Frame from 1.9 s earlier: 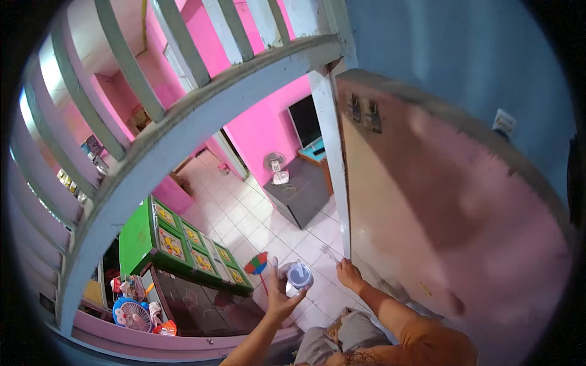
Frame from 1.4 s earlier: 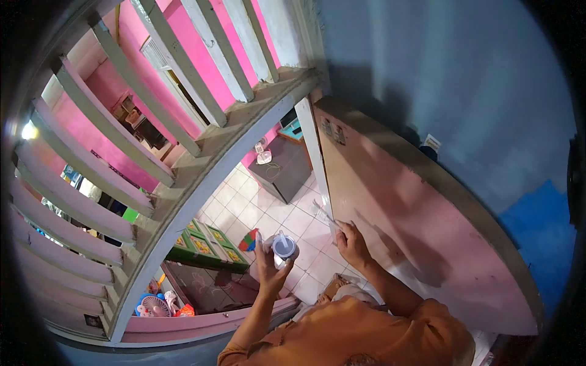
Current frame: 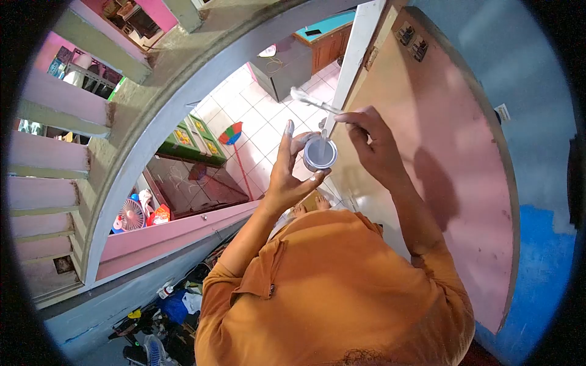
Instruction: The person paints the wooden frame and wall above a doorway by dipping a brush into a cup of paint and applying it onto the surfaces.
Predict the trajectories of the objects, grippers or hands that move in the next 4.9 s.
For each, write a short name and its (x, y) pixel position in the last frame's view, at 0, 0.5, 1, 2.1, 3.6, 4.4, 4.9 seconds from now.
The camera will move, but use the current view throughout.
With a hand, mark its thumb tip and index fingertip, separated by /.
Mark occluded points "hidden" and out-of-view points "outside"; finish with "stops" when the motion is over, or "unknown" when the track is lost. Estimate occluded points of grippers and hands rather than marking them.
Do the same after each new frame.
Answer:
small plastic paint cup with stirrer: (320, 154) (317, 155) (314, 157) (309, 152) (325, 134) (344, 108) (349, 95)
white paint-covered brush: (320, 104) (310, 112) (333, 119) (340, 145) (369, 122) (386, 105) (400, 98)
right hand: (351, 128)/(340, 118) (327, 140)/(331, 132) (331, 140)/(334, 130) (358, 144)/(361, 130) (401, 113)/(397, 108) (439, 105)/(424, 116) (449, 106)/(425, 106)

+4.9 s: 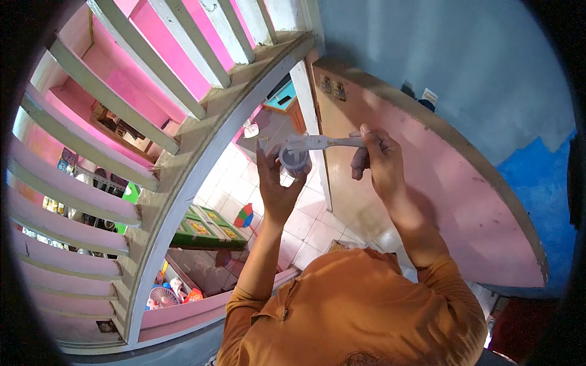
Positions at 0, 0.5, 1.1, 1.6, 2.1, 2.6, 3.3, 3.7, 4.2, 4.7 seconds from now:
small plastic paint cup with stirrer: (294, 158) (292, 158) (280, 194) (282, 200) (287, 201) stops
white paint-covered brush: (328, 143) (333, 84) (331, 49) (334, 50) (330, 51) (319, 60) (333, 57) (331, 55) (338, 51) (335, 49)
left hand: (306, 170)/(258, 140) (305, 169)/(256, 139) (290, 207)/(248, 179) (291, 212)/(250, 185) (298, 215)/(257, 186) stops
right hand: (367, 127)/(353, 137) (377, 81)/(358, 87) (346, 56)/(350, 58) (349, 57)/(348, 62) (342, 56)/(344, 60) (331, 69)/(332, 66) (349, 66)/(345, 71) (350, 67)/(343, 75) (355, 57)/(353, 68) (353, 50)/(350, 67)

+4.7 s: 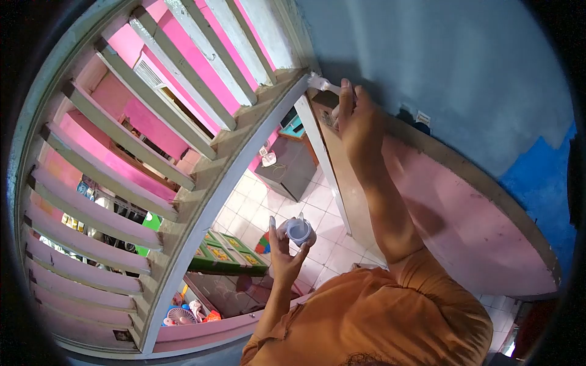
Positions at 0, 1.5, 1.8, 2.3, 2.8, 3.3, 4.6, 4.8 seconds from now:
small plastic paint cup with stirrer: (299, 231) (282, 233) (285, 235) (287, 236) (293, 227) (291, 206) (307, 148) (308, 142)
white paint-covered brush: (326, 86) (302, 186) (296, 217) (289, 228) (292, 216) (308, 186) (324, 123) (326, 107)
left hand: (307, 243)/(271, 218) (292, 244)/(252, 223) (295, 245)/(253, 224) (299, 245)/(257, 224) (306, 237)/(262, 213) (305, 216)/(259, 189) (318, 159)/(271, 134) (318, 155)/(276, 131)
right hand: (341, 85)/(342, 102) (339, 174)/(332, 176) (320, 210)/(314, 202) (301, 224)/(296, 217) (300, 211)/(297, 207) (329, 166)/(324, 168) (338, 92)/(347, 113) (348, 79)/(353, 100)

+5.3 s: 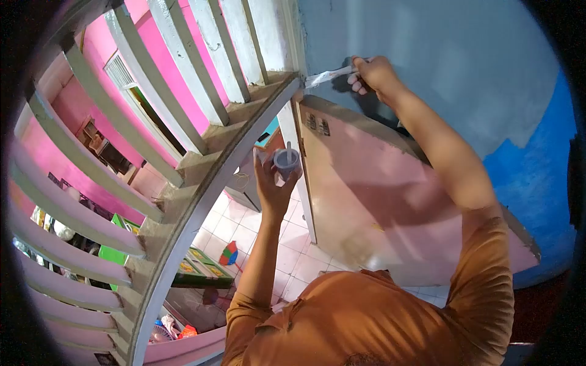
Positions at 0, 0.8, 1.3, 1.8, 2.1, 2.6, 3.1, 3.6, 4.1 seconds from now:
small plastic paint cup with stirrer: (287, 162) (282, 204) (282, 206) (283, 212) (284, 215) (283, 217) (279, 220) stops
white paint-covered brush: (330, 75) (320, 67) (319, 54) (317, 17) (322, 43) (321, 12) outside outside outside
left hand: (295, 172)/(255, 148) (292, 214)/(254, 190) (292, 216)/(254, 193) unknown
right hand: (352, 56)/(350, 71) (336, 51)/(336, 71) (335, 36)/(333, 56) outside/(333, 25) (336, 28)/(340, 47) outside/(341, 8) outside outside outside

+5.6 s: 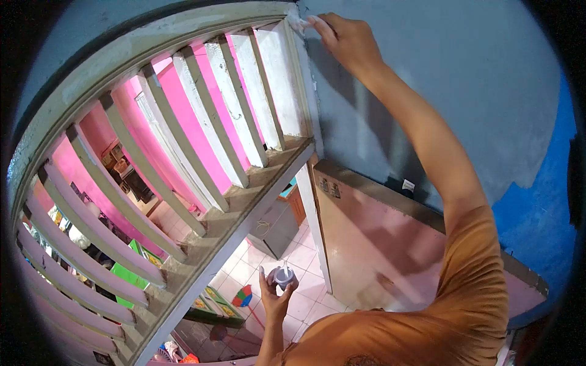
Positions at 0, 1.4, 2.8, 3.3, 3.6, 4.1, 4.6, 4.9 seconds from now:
small plastic paint cup with stirrer: (284, 277) (286, 277) (294, 282) (293, 286) (292, 286) (294, 285) (292, 266) (301, 265)
white paint-covered brush: (301, 24) (321, 84) (303, 64) (289, 41) (295, 95) (293, 79) (325, 197) (305, 247)
left hand: (293, 285)/(261, 268) (295, 286)/(265, 267) (304, 290)/(274, 270) (303, 294)/(271, 274) (302, 295)/(270, 274) (303, 293)/(272, 272) (301, 276)/(265, 252) (310, 276)/(273, 249)
right hand: (312, 20)/(318, 22) (328, 74)/(336, 82) (323, 76)/(321, 67) (315, 51)/(315, 45) (314, 94)/(312, 85) (314, 90)/(313, 85) (346, 172)/(338, 169) (329, 235)/(316, 230)

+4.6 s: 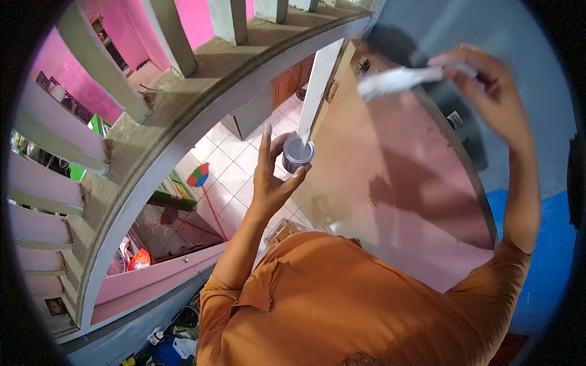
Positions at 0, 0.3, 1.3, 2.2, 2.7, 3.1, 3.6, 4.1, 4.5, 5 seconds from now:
small plastic paint cup with stirrer: (298, 153) (311, 155) (318, 142) (332, 118) (338, 106) (326, 124) (308, 154) (306, 168) (302, 171) (298, 174)
white paint-covered brush: (407, 79) (355, 133) (350, 123) (377, 107) (406, 56) outside outside outside hidden hidden
left hand: (303, 170)/(265, 125) (316, 172)/(279, 123) (326, 161)/(285, 107) (341, 137)/(298, 81) (345, 123)/(305, 70) (332, 140)/(292, 91) (312, 171)/(277, 124) (313, 182)/(277, 138) unknown
right hand: (455, 67)/(442, 58) (399, 129)/(382, 115) (382, 109)/(375, 106) (409, 96)/(410, 113) (445, 59)/(435, 74) (441, 5)/(436, 17) (433, 3)/(433, 4) outside unknown

